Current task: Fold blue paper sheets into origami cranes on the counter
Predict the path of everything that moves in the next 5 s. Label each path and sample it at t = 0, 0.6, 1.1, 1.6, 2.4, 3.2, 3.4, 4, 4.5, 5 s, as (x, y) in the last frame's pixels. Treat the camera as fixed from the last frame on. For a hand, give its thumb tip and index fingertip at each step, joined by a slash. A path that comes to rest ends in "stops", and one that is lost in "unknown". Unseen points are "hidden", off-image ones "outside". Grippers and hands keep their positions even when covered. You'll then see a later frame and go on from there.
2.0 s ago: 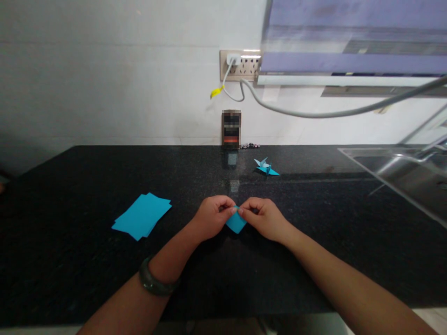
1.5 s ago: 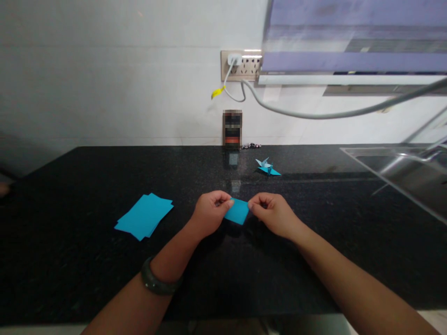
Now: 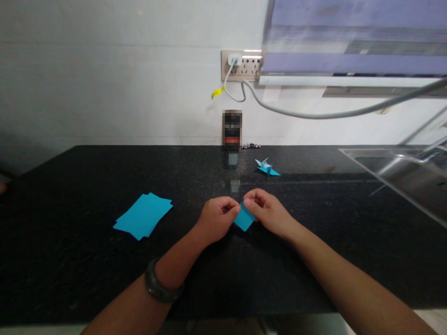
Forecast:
small folded blue paper: (244, 218) (239, 209) (244, 210) (244, 215) (239, 212) (239, 218) (238, 219) (238, 221) stops
left hand: (239, 207)/(238, 212) (236, 199)/(236, 205) (238, 202)/(242, 203) (240, 208)/(241, 201) (241, 210)/(239, 213) (232, 221)/(232, 219) stops
right hand: (244, 201)/(246, 204) (242, 203)/(247, 212) (246, 204)/(251, 214) (246, 207)/(250, 217) (248, 202)/(251, 204) (247, 213)/(246, 210) (248, 213)/(244, 210) (252, 217)/(243, 214) (249, 223)/(244, 225) (251, 229)/(243, 227)

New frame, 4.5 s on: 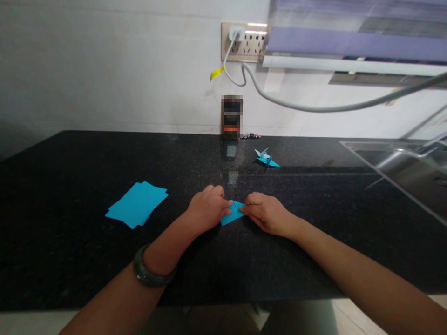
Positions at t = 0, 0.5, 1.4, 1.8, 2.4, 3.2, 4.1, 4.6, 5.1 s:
left hand: (229, 211)/(230, 206) (229, 211)/(229, 207) (228, 210)/(228, 207) (231, 208)/(229, 206) (231, 208)/(227, 209) (232, 209)/(230, 204) (242, 230)/(233, 203) (247, 234)/(233, 205) (248, 232)/(234, 204)
right hand: (246, 212)/(241, 214) (248, 218)/(240, 217) (250, 223)/(241, 218) (249, 223)/(240, 216) (249, 225)/(238, 218) (253, 227)/(238, 219) (253, 224)/(240, 223) (253, 232)/(247, 211) (249, 217)/(240, 213)

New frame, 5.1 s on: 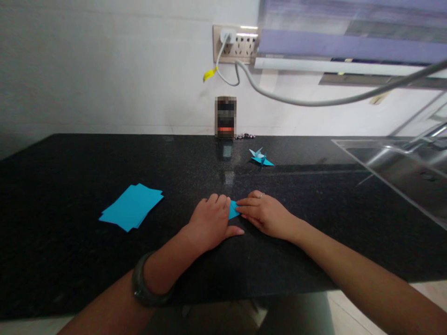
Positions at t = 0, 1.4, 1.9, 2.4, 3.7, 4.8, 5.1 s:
small folded blue paper: (233, 209) (232, 211) (237, 208) (239, 201) (244, 211) (240, 210) (240, 211)
left hand: (244, 230)/(229, 203) (236, 227)/(233, 206) (244, 232)/(236, 204) (224, 197)/(224, 200) (238, 231)/(240, 221) (234, 231)/(233, 207) (236, 231)/(233, 207)
right hand: (244, 216)/(235, 212) (243, 221)/(235, 215) (244, 209)/(247, 207) (240, 224)/(237, 218) (250, 207)/(250, 199) (247, 205)/(246, 197) (248, 202)/(249, 205)

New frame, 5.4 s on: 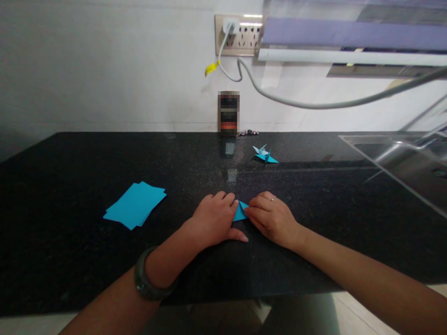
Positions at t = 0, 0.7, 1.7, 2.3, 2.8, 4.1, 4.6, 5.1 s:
small folded blue paper: (240, 211) (241, 211) (242, 212) (242, 212) (244, 213) (239, 199) (241, 205) (236, 193)
left hand: (247, 240)/(236, 207) (249, 240)/(236, 208) (247, 238)/(243, 203) (250, 242)/(240, 203) (253, 243)/(241, 202) (230, 198)/(227, 193) (237, 188)/(239, 201) (233, 185)/(232, 191)
right hand: (248, 214)/(247, 216) (247, 219)/(246, 220) (249, 229)/(246, 222) (250, 229)/(245, 219) (264, 243)/(257, 221) (242, 200)/(244, 194) (244, 193)/(241, 197) (244, 186)/(241, 192)

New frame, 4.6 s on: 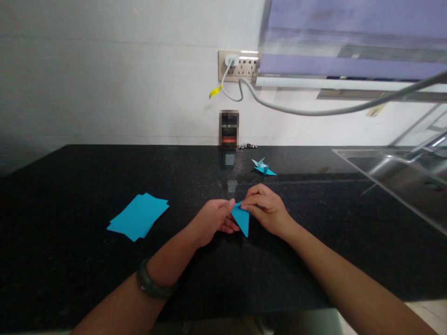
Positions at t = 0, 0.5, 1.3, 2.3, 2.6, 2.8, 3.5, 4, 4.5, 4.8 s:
small folded blue paper: (242, 217) (236, 206) (237, 210) (243, 210) (243, 213) (244, 212) (238, 200) (243, 203) (241, 210) (243, 205)
left hand: (237, 201)/(239, 213) (234, 198)/(233, 203) (238, 198)/(237, 206) (237, 199)/(237, 199) (238, 199)/(242, 210) (239, 201)/(245, 209) (239, 202)/(236, 202) (246, 211)/(242, 215) (239, 203)/(232, 214) (241, 204)/(238, 220)
right hand: (244, 206)/(241, 209) (244, 199)/(241, 204) (239, 209)/(239, 206) (242, 207)/(237, 207) (246, 208)/(237, 202) (245, 208)/(244, 205) (244, 202)/(245, 201) (243, 201)/(247, 205) (240, 207)/(245, 212) (244, 202)/(250, 208)

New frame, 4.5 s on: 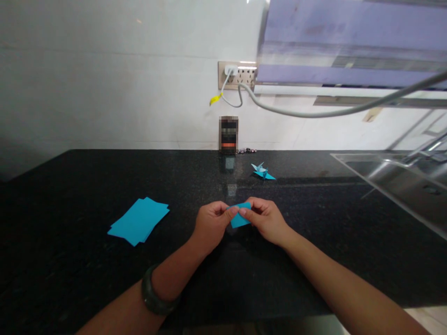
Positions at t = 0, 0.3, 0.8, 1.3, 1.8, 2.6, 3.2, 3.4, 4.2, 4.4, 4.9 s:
small folded blue paper: (240, 215) (242, 210) (242, 210) (235, 200) (242, 207) (237, 209) (239, 208) (238, 207) (239, 212) stops
left hand: (239, 207)/(232, 219) (241, 208)/(238, 224) (248, 220)/(244, 226) (238, 210)/(235, 221) (245, 217)/(243, 227) (235, 204)/(234, 204) (237, 206)/(234, 208) (237, 206)/(234, 209) (234, 204)/(238, 206) stops
right hand: (239, 211)/(245, 217) (243, 206)/(249, 212) (244, 205)/(248, 211) (244, 201)/(243, 214) (250, 195)/(248, 207) (241, 208)/(247, 203) (245, 203)/(251, 201) (244, 204)/(249, 201) (248, 216)/(235, 206) (248, 214)/(235, 203) (246, 218)/(235, 213)

